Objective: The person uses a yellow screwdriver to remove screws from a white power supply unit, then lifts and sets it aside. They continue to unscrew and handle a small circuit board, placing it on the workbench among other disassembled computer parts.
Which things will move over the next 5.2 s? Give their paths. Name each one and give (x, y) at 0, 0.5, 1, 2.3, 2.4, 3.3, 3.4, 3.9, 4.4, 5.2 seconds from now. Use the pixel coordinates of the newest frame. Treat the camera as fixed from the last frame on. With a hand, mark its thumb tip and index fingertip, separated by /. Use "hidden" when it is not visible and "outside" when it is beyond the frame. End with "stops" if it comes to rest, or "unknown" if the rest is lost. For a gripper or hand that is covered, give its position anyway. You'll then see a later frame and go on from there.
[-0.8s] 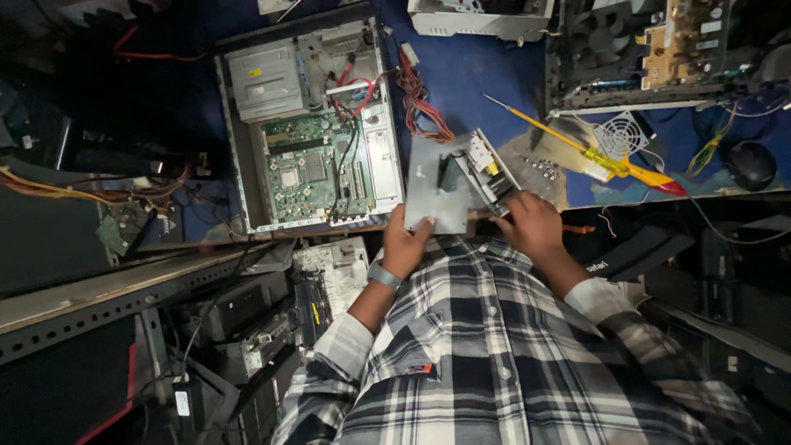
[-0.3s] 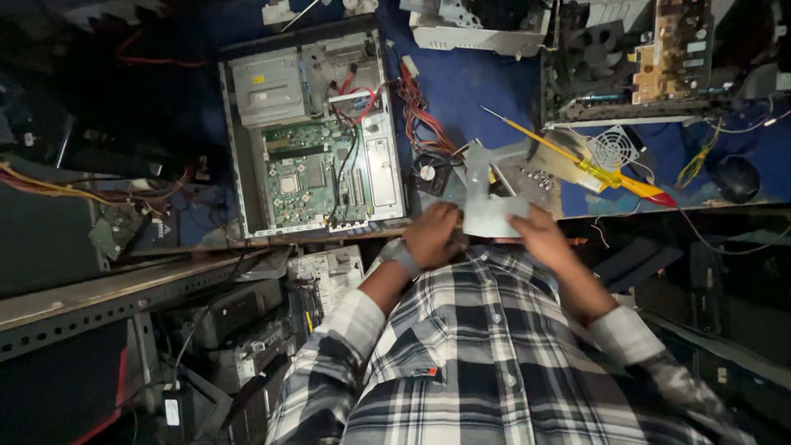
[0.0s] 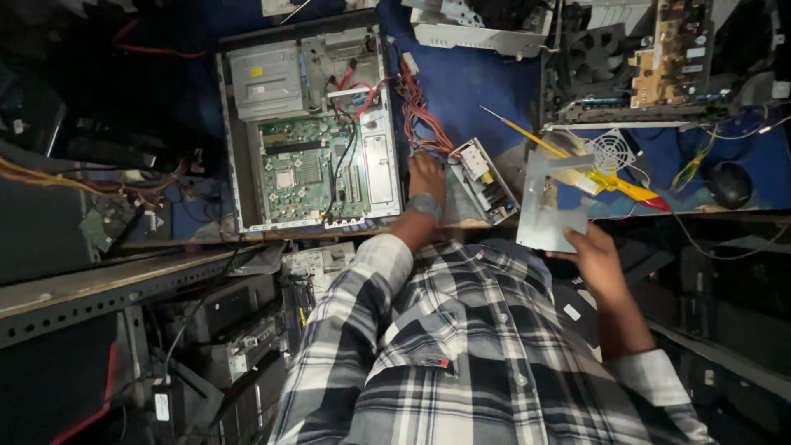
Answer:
grey metal power supply cover with yellow label: (549, 208) (547, 220) (536, 211) (461, 196) (463, 195) (462, 194) (466, 193) (463, 190) (471, 186) (487, 175)
small black cooling fan: (434, 172) (444, 174) (454, 177) hidden hidden hidden (434, 176) (434, 176) (445, 178) (465, 181)
left hand: (444, 173)/(438, 151) (438, 168)/(435, 153) (465, 204)/(448, 154) (449, 189)/(455, 166) (430, 177)/(451, 167) (459, 168)/(476, 169) (462, 166)/(479, 168) (460, 166)/(478, 167) (462, 169)/(466, 166) (481, 180)/(468, 152)
right hand: (568, 228)/(555, 218) (564, 237)/(552, 229) (555, 229)/(543, 222) (468, 209)/(455, 215) (465, 212)/(450, 223) (484, 233)/(497, 231) (480, 228)/(497, 209) (463, 232)/(483, 187) (470, 223)/(489, 189) (487, 209)/(502, 179)

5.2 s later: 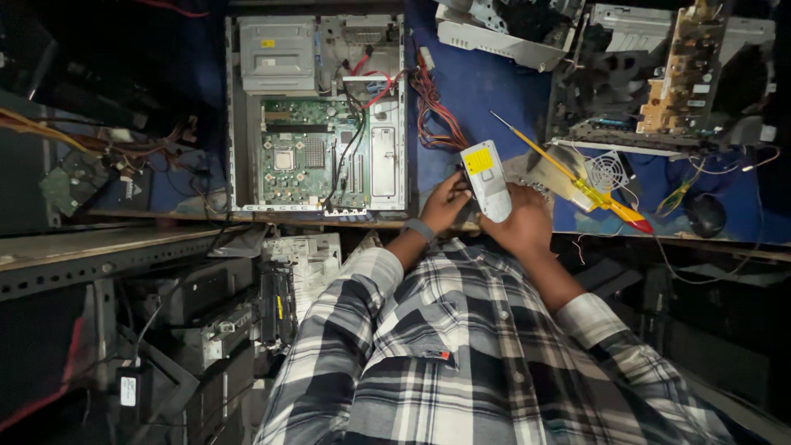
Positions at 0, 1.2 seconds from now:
grey metal power supply cover with yellow label: (487, 180) (503, 194)
power supply unit with colored wires: (487, 188) (503, 182)
small black cooling fan: (463, 184) (501, 163)
left hand: (480, 185)/(469, 156) (495, 186)/(487, 160)
right hand: (483, 214)/(502, 186) (507, 190)/(515, 168)

